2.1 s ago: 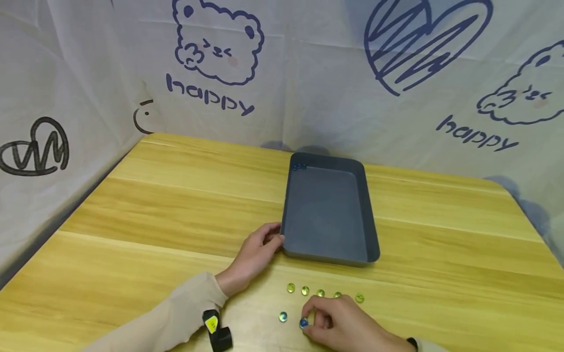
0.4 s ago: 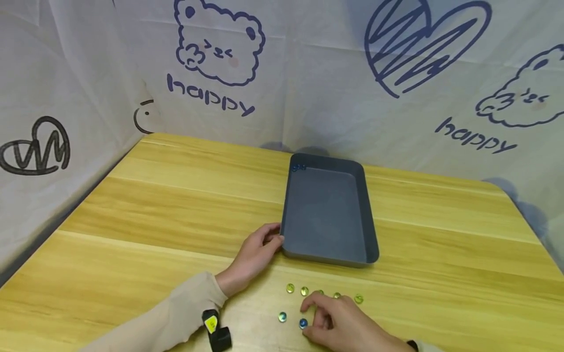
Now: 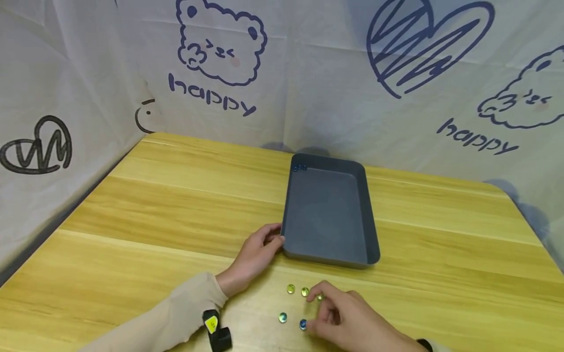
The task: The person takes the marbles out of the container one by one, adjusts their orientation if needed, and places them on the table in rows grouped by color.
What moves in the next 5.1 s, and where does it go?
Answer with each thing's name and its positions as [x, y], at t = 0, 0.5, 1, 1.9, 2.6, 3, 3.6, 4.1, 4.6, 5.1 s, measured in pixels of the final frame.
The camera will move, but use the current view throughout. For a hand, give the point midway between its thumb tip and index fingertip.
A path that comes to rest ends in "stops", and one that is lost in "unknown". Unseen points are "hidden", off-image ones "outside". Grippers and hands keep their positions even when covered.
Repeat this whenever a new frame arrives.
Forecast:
right hand: [303, 305] [328, 221] [325, 169] [307, 163] [303, 168] stops

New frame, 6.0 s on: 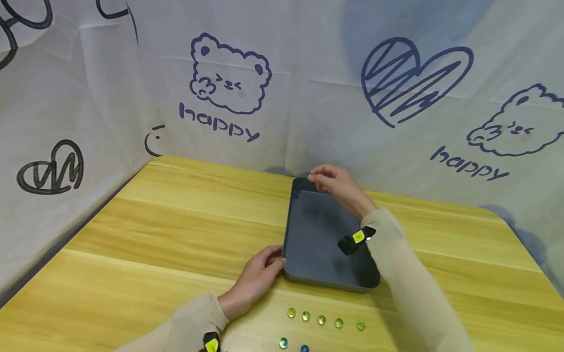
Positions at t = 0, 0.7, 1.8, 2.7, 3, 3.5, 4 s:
blue glass marble: [309, 178] [318, 198] [332, 252] [339, 299] [334, 321] [327, 342] outside
right hand: [307, 176] [314, 200] [327, 247] [336, 292] [331, 309] [323, 331] [321, 341]

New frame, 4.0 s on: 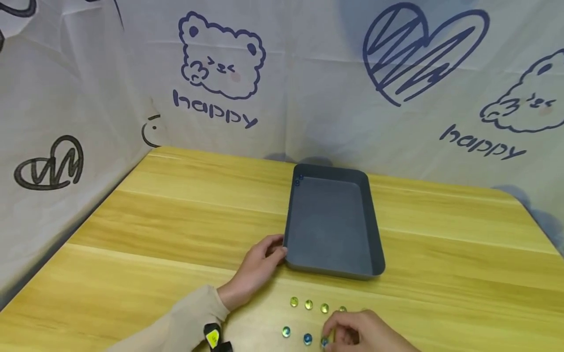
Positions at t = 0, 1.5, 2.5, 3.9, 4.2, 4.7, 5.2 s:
right hand: [322, 331] [318, 333] [320, 335] [321, 328] [324, 320] [340, 268] [339, 211]

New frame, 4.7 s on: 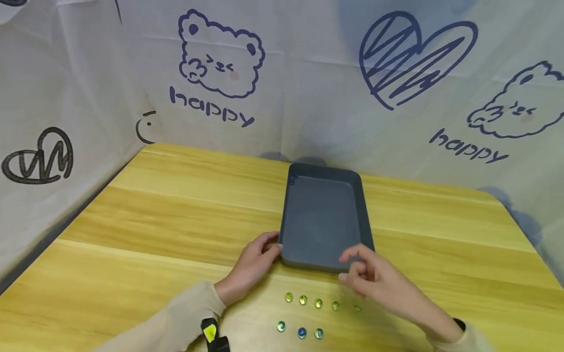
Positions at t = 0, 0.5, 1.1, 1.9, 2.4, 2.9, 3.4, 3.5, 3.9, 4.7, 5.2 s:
blue glass marble: [292, 182] [292, 182] [292, 182] [292, 182] [292, 182] [292, 182] [293, 183] [293, 183] [292, 183] [296, 182] [321, 180]
right hand: [335, 264] [334, 210] [316, 189] [301, 181] [295, 181] [291, 180] [291, 181] [290, 182] [290, 183] [294, 183] [316, 182]

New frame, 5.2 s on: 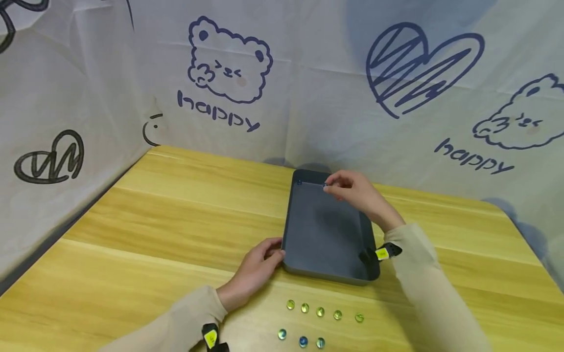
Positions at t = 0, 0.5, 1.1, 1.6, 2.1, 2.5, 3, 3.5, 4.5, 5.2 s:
blue glass marble: [325, 186] [334, 217] [348, 256] [349, 273] [351, 301] [346, 328] [341, 336] [344, 344] stops
right hand: [320, 187] [329, 218] [344, 251] [344, 268] [348, 295] [343, 319] [337, 329] [339, 338] stops

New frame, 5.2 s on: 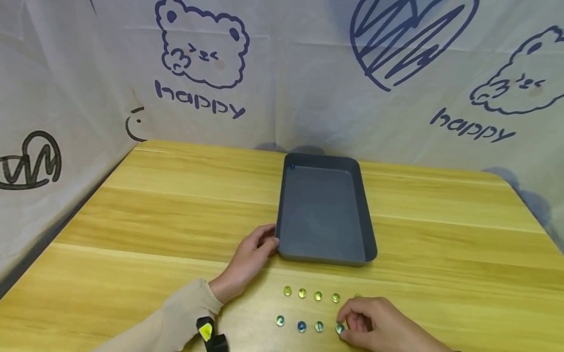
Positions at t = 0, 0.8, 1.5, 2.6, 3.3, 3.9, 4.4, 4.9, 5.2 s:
right hand: [332, 324] [337, 311] [347, 246] [307, 172] [294, 166] [289, 169] [286, 170] [288, 171] [291, 167]

